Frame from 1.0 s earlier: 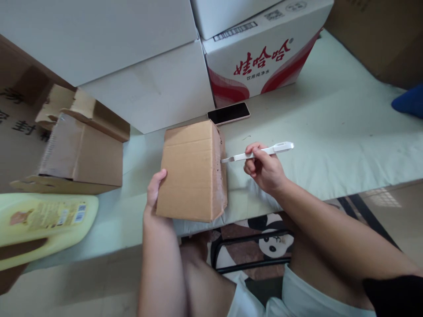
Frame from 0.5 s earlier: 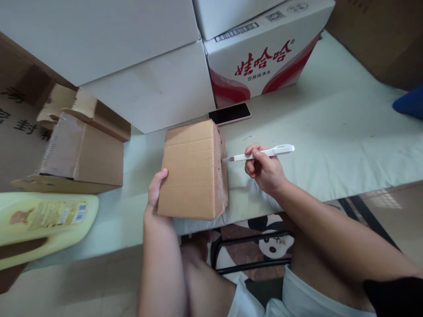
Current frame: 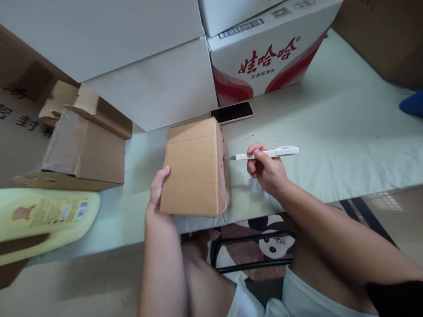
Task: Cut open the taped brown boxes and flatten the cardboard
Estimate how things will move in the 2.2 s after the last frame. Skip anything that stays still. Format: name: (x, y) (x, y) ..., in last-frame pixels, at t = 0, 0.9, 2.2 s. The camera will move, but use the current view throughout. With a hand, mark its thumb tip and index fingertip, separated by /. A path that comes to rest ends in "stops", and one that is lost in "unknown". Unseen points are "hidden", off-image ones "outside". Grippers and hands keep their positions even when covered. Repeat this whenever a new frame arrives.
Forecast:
small taped brown cardboard box: (195, 167) (195, 163) (196, 157)
white utility knife: (263, 154) (264, 159) (238, 170)
right hand: (252, 148)/(250, 154) (252, 154)/(248, 159) (230, 190)/(220, 154)

